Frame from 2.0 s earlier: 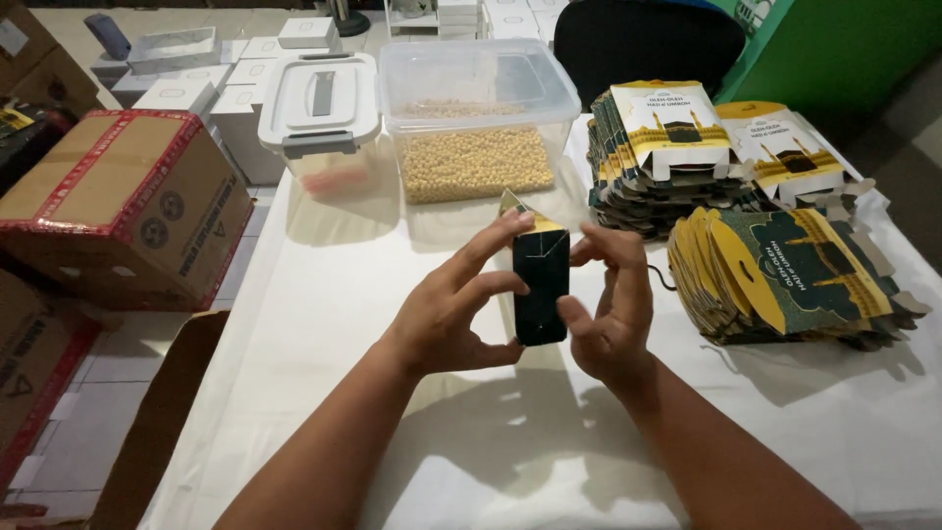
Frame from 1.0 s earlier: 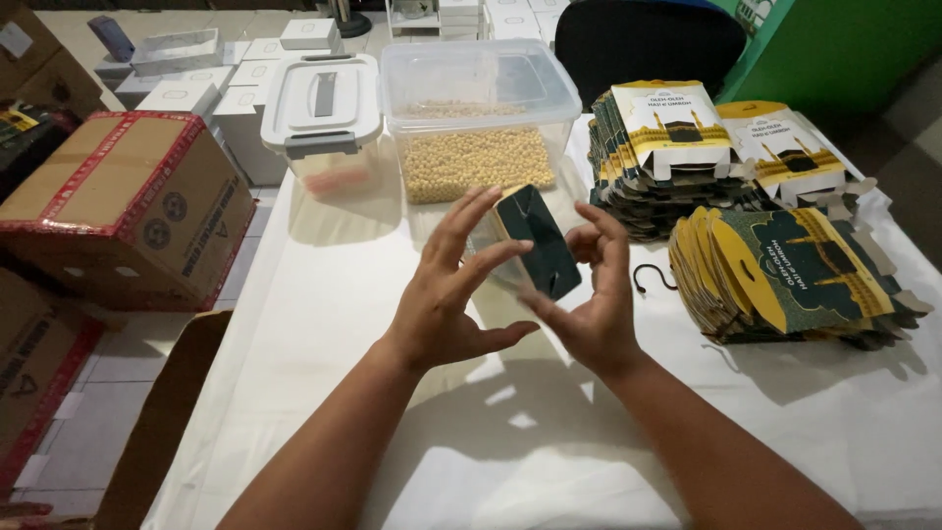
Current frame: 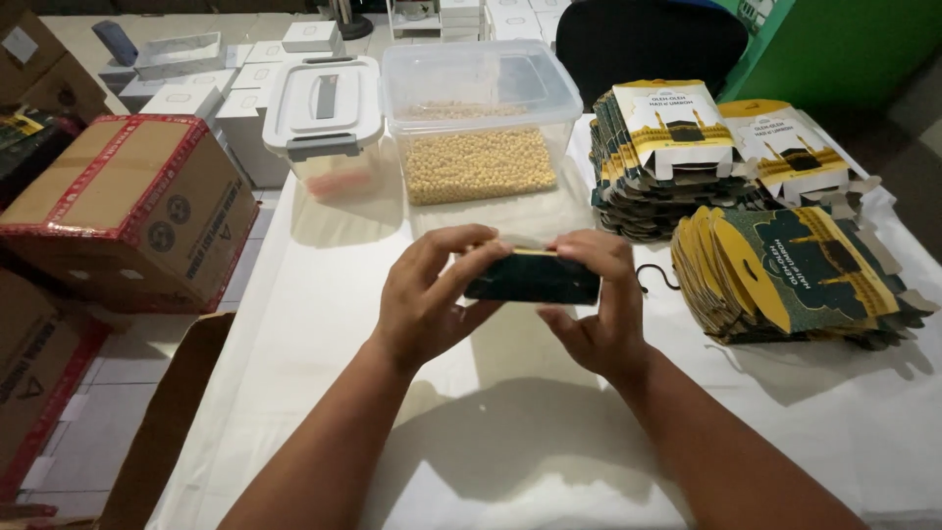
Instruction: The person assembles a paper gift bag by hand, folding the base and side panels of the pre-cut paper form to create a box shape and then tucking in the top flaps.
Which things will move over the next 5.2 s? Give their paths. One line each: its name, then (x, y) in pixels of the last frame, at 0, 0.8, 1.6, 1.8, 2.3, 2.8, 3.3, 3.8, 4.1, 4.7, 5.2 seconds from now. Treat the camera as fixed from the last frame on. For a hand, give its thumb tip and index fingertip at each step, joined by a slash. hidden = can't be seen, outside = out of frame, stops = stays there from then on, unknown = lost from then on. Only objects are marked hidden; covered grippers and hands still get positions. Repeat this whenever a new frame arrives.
green and yellow paper gift bag: (531, 274) (522, 255) (502, 267) (518, 274) (507, 273) (507, 282) (513, 286) (514, 286) (513, 286) (506, 245) (439, 259)
left hand: (511, 286)/(507, 246) (507, 268)/(450, 188) (507, 297)/(510, 222) (521, 311)/(504, 224) (471, 259)/(473, 216) (507, 283)/(479, 268) (515, 285)/(489, 280) (516, 283)/(478, 277) (499, 270)/(470, 267) (487, 271)/(452, 206) (419, 317)/(360, 229)
right hand: (534, 310)/(562, 249) (562, 249)/(578, 209) (548, 283)/(535, 268) (566, 306)/(547, 257) (552, 261)/(553, 237) (544, 278)/(560, 259) (512, 294)/(509, 254) (573, 261)/(556, 253) (559, 272)/(556, 251) (549, 258)/(536, 237) (555, 244)/(533, 271)

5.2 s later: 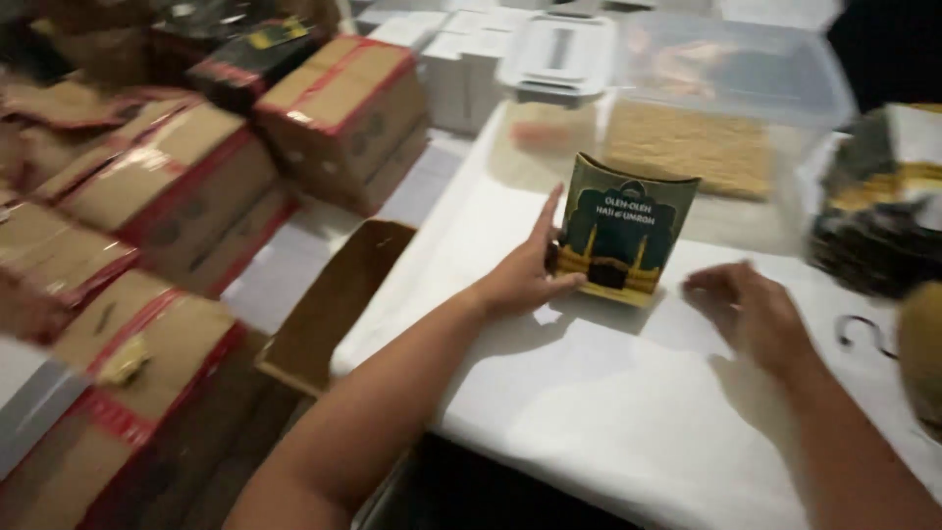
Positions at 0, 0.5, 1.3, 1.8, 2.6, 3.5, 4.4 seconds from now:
green and yellow paper gift bag: (623, 233) (360, 201) hidden hidden hidden hidden hidden
green and yellow paper gift bag: outside outside outside outside outside (751, 242) (790, 252)
left hand: (583, 279)/(558, 182) (313, 216)/(311, 208) (683, 306)/(683, 273) (671, 298)/(671, 267) (673, 274)/(673, 252) (692, 273)/(683, 217) (706, 306)/(718, 264)
right hand: (739, 260)/(701, 280) (737, 260)/(685, 288) (899, 370)/(936, 348) outside outside (779, 269)/(749, 227) (751, 300)/(771, 255)

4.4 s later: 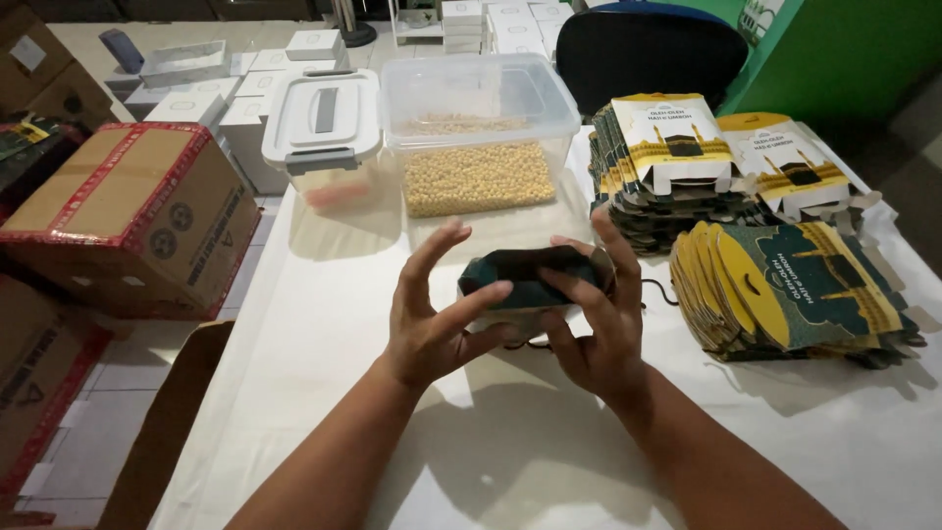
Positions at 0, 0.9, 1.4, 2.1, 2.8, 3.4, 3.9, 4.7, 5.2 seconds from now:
green and yellow paper gift bag: (533, 290) (513, 283) (529, 293) (525, 297) (540, 284) (537, 294) (521, 288) (531, 281) (539, 284)
left hand: (520, 329)/(510, 295) (509, 302)/(522, 285) (527, 345)/(524, 292) (526, 350)/(526, 340) (529, 324)/(527, 280) (523, 339)/(526, 308) (532, 340)/(529, 322) (510, 308)/(496, 274) (523, 319)/(531, 290)
right hand: (547, 316)/(549, 270) (562, 342)/(592, 310) (560, 347)/(587, 314) (541, 354)/(547, 320) (571, 284)/(578, 262) (555, 338)/(572, 316) (542, 335)/(544, 320) (582, 311)/(578, 283) (537, 309)/(544, 289)

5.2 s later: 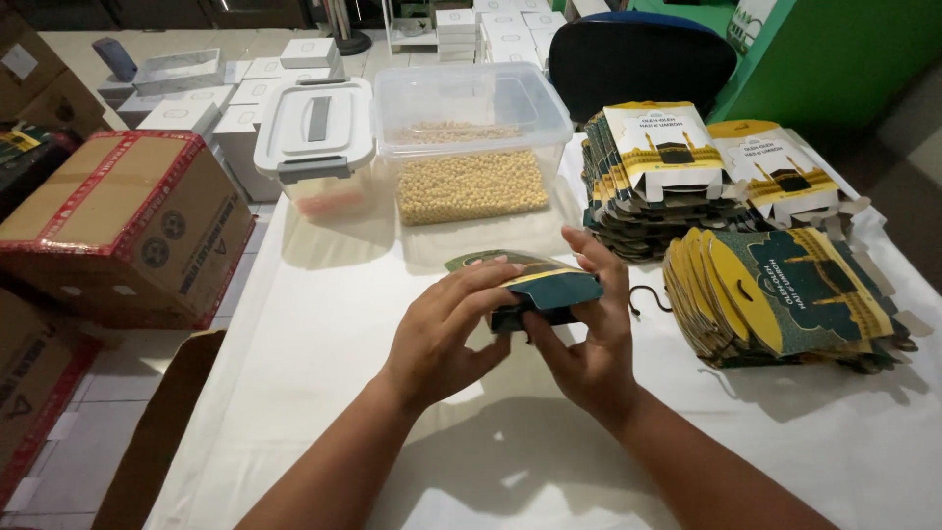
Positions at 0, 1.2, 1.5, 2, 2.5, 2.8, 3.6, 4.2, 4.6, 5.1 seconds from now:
green and yellow paper gift bag: (530, 289) (529, 288) (511, 286) (505, 286) (496, 282) (506, 277) (531, 317) (530, 303) (531, 303) (522, 286)
left hand: (516, 323)/(522, 294) (516, 326)/(517, 298) (487, 307)/(505, 289) (507, 314)/(515, 293) (507, 304)/(498, 278) (489, 294)/(470, 258) (539, 391)/(527, 334) (534, 366)/(518, 318) (530, 366)/(516, 321) (538, 351)/(528, 281)
right hand: (529, 313)/(536, 293) (532, 306)/(532, 303) (548, 298)/(523, 265) (529, 300)/(531, 291) (526, 309)/(536, 267) (538, 301)/(556, 264) (609, 417)/(555, 292) (540, 318)/(560, 250) (554, 312)/(563, 254) (510, 355)/(576, 242)

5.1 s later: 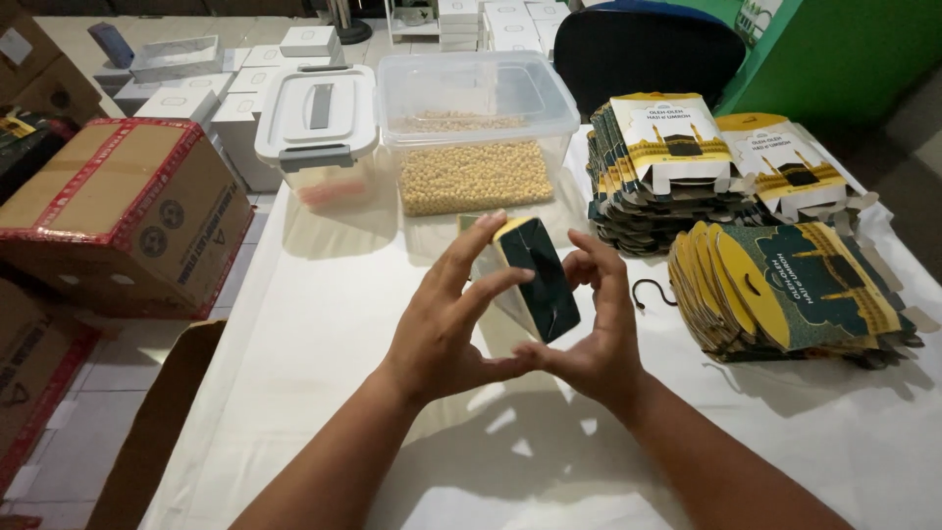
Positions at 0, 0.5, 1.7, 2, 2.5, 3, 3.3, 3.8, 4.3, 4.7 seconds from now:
green and yellow paper gift bag: (527, 280) (527, 301) (518, 218) (525, 253) (510, 287) (499, 289) (508, 297) (529, 298) (496, 276) (512, 299)
left hand: (543, 346)/(534, 275) (524, 332)/(503, 265) (453, 237)/(456, 232) (491, 274)/(437, 211) (502, 308)/(484, 228) (503, 312)/(507, 247) (509, 321)/(511, 251) (529, 326)/(542, 299) (458, 273)/(464, 262) (498, 332)/(501, 274)
right hand: (514, 350)/(582, 236) (540, 330)/(572, 249) (557, 278)/(593, 223) (553, 274)/(598, 215) (541, 323)/(561, 246) (538, 335)/(534, 305) (560, 290)/(559, 268) (564, 275)/(570, 274) (567, 263)/(561, 252) (560, 317)/(554, 303)

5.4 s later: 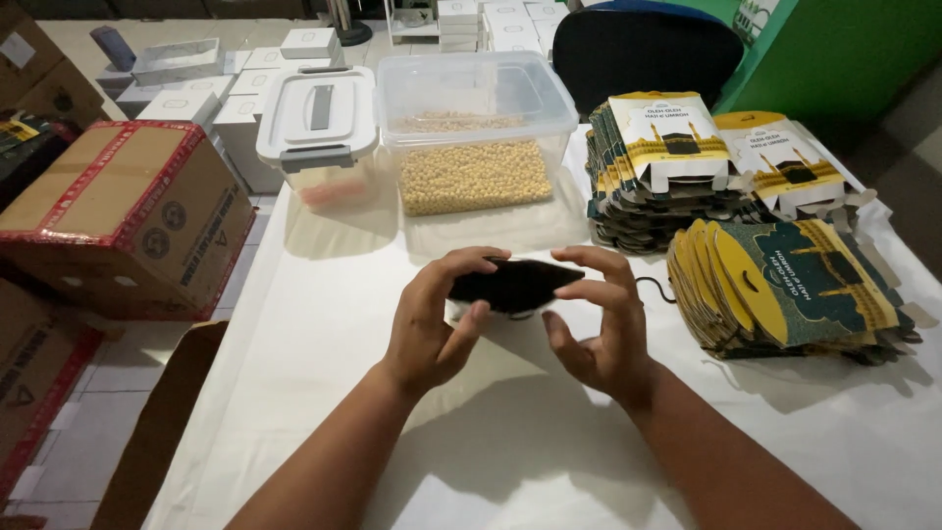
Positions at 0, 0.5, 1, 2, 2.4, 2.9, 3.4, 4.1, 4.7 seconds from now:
green and yellow paper gift bag: (512, 286) (508, 270) (505, 269) (509, 288) (512, 287) (510, 250) (500, 251) (133, 346) hidden
left hand: (482, 302)/(495, 266) (467, 268)/(475, 258) (475, 280)/(455, 223) (488, 281)/(489, 279) (484, 278)/(491, 270) (485, 297)/(450, 198) (476, 303)/(429, 219) (100, 379)/(91, 369) (169, 329)/(144, 302)
right hand: (548, 315)/(561, 290) (545, 285)/(551, 251) (546, 285)/(576, 221) (535, 292)/(527, 251) (566, 279)/(555, 250) (539, 278)/(560, 221) (493, 321)/(517, 296) (526, 325)/(517, 290) (527, 334)/(519, 289)

